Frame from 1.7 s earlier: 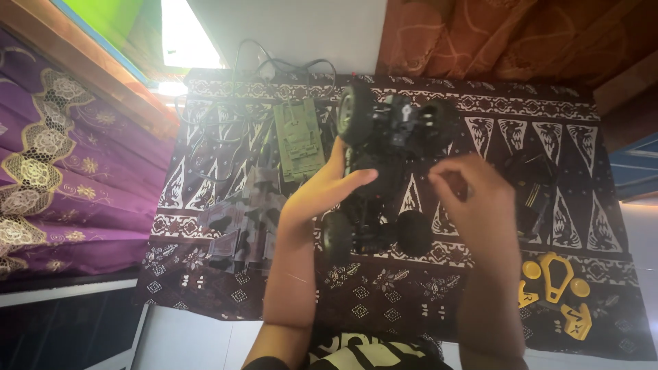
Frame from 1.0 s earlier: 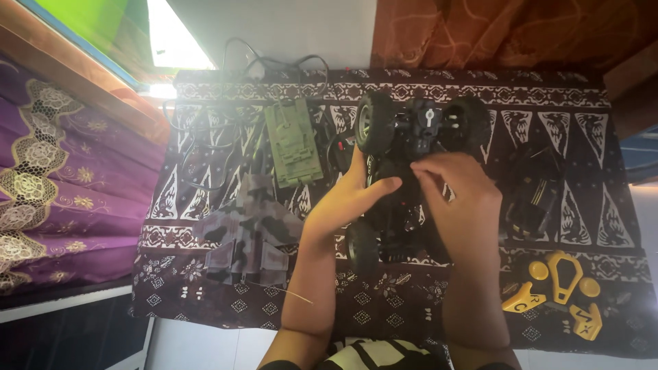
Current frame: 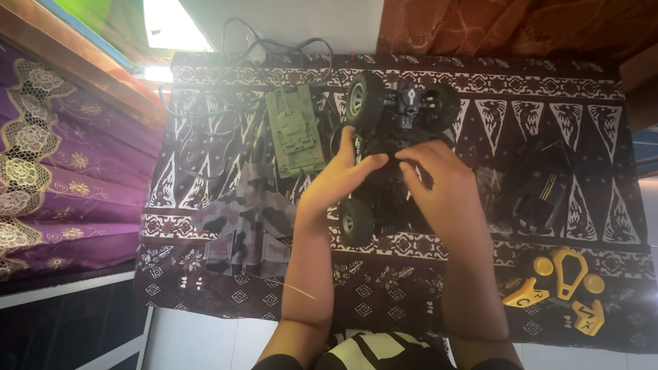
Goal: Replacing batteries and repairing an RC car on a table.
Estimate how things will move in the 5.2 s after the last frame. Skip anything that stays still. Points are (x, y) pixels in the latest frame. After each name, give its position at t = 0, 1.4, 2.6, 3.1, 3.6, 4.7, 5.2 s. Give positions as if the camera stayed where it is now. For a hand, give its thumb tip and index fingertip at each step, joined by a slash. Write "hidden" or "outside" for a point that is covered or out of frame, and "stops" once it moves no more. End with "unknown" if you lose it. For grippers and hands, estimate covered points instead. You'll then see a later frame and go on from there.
black off-road RC car: (391, 158) (409, 184) (401, 170) (406, 165) (400, 153) (414, 177) (418, 179)
left hand: (383, 158)/(353, 127) (380, 212)/(380, 157) (384, 188)/(372, 127) (383, 185)/(367, 130) (385, 183)/(363, 122) (383, 205)/(362, 126) (394, 212)/(384, 138)
right hand: (403, 166)/(402, 153) (417, 242)/(404, 218) (423, 221)/(413, 197) (412, 230)/(402, 213) (402, 231)/(393, 216) (430, 217)/(419, 203) (430, 215)/(425, 204)

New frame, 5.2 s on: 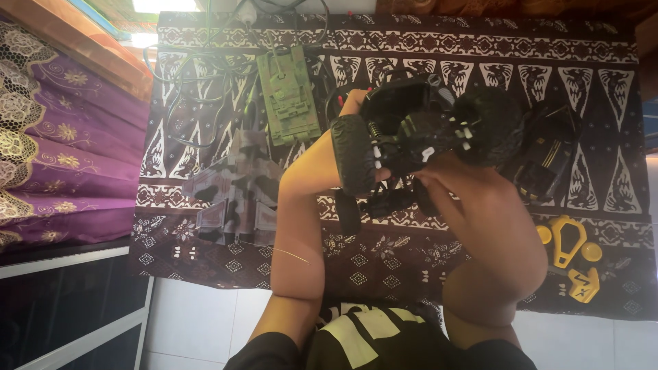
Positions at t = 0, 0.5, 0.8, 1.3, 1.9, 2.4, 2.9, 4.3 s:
black off-road RC car: (416, 144) (400, 152) (397, 159) (397, 166) (390, 132) (443, 134) (452, 130) (449, 119)
left hand: (391, 180)/(381, 100) (385, 135)/(395, 129) (376, 141)/(400, 158) (368, 156)/(385, 163) (381, 152)/(352, 116) (414, 169)/(394, 97) (414, 157)/(384, 96) (421, 149)/(371, 93)
right hand: (428, 182)/(423, 170) (423, 188)/(416, 169) (417, 193)/(412, 171) (414, 186)/(418, 169) (426, 181)/(418, 166) (442, 189)/(445, 173) (446, 185)/(450, 170) (456, 160)/(456, 135)

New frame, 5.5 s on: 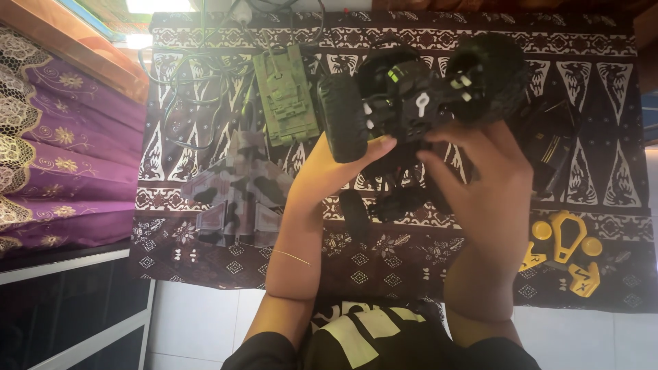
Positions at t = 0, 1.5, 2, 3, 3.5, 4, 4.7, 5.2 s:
black off-road RC car: (413, 123) (426, 168) (391, 162) (401, 151) (399, 157) (403, 152) (421, 136) (477, 180)
left hand: (391, 141)/(379, 130) (382, 166)/(383, 104) (381, 167)/(384, 106) (395, 173)/(385, 113) (389, 177)/(382, 114) (400, 163)/(388, 112) (411, 139)/(392, 93) (388, 164)/(403, 130)
right hand: (424, 154)/(440, 134) (453, 161)/(431, 104) (430, 182)/(396, 137) (433, 165)/(427, 122) (410, 191)/(409, 133) (418, 161)/(415, 139) (440, 135)/(440, 116) (524, 143)/(516, 134)

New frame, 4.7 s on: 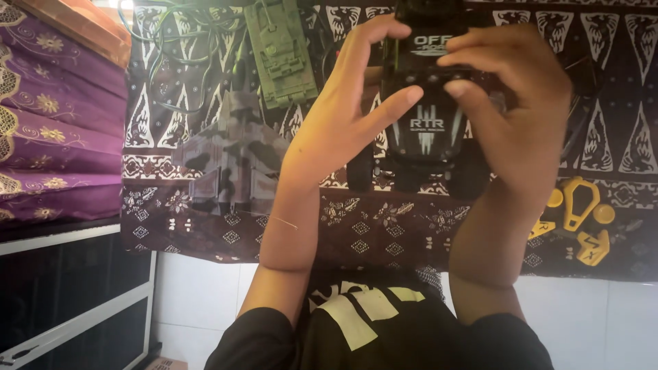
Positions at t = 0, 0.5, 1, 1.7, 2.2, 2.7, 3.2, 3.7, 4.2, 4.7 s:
black off-road RC car: (428, 87) (489, 134) (458, 129) (424, 135) (403, 147) (412, 133) (413, 111) (407, 101) (406, 92) (409, 91)
left hand: (417, 91)/(395, 36) (391, 118)/(408, 78) (401, 145)/(431, 68) (380, 136)/(386, 81) (360, 157)/(356, 100) (382, 149)/(368, 103) (389, 145)/(370, 90) (391, 115)/(368, 95) (390, 101)/(375, 86) (393, 103)/(378, 79)
right hand: (449, 86)/(449, 63) (546, 91)/(536, 83) (488, 73)/(476, 61) (441, 84)/(427, 93) (438, 150)/(420, 127) (415, 171)/(406, 122) (409, 138)/(419, 111) (412, 107)/(433, 112) (424, 84)/(438, 119) (428, 85)/(448, 118)

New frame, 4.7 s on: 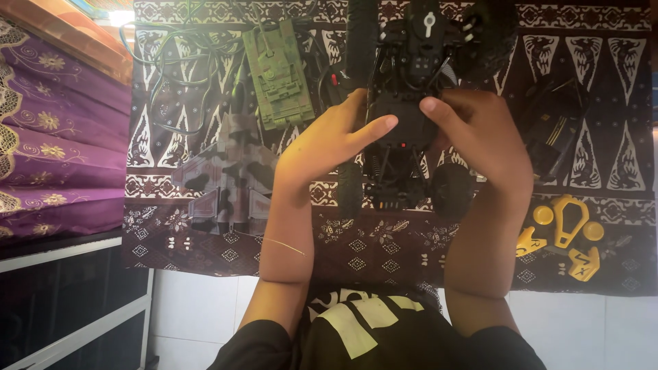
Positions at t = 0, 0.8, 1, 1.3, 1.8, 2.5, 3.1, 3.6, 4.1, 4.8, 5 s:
black off-road RC car: (407, 108) (408, 113) (411, 111) (395, 111) (395, 110) (374, 109) (403, 83) (404, 75) (412, 78) (403, 96) (402, 96)
left hand: (392, 120)/(377, 96) (392, 117)/(375, 88) (385, 110)/(366, 91) (391, 126)/(380, 89) (395, 124)/(372, 112) (390, 146)/(385, 89) (391, 122)/(368, 70) (407, 132)/(363, 52) (398, 140)/(366, 59) (388, 157)/(365, 61) (388, 160)/(362, 61)
right hand: (425, 102)/(444, 134) (428, 111)/(447, 121) (425, 122)/(440, 121) (416, 122)/(437, 116) (410, 118)/(437, 117) (423, 150)/(462, 95) (411, 132)/(456, 68) (422, 130)/(463, 74) (447, 130)/(471, 82) (424, 156)/(453, 80) (426, 156)/(456, 76)

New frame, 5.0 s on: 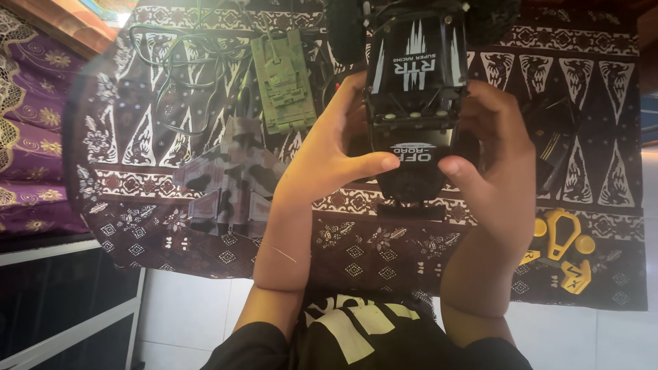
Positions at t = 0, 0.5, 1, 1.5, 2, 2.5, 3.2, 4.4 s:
black off-road RC car: (415, 103) (418, 105) (418, 107) (414, 114) (414, 119) (414, 119) (414, 126) (402, 141)
left hand: (398, 163)/(376, 67) (400, 169)/(378, 76) (401, 173)/(378, 77) (383, 184)/(366, 77) (391, 188)/(385, 96) (389, 184)/(383, 100) (386, 197)/(375, 98) (389, 191)/(373, 119)
right hand: (438, 161)/(467, 86) (441, 165)/(467, 93) (434, 169)/(471, 86) (418, 188)/(453, 107) (421, 191)/(452, 109) (421, 191)/(451, 113) (422, 199)/(456, 121) (418, 189)/(437, 122)

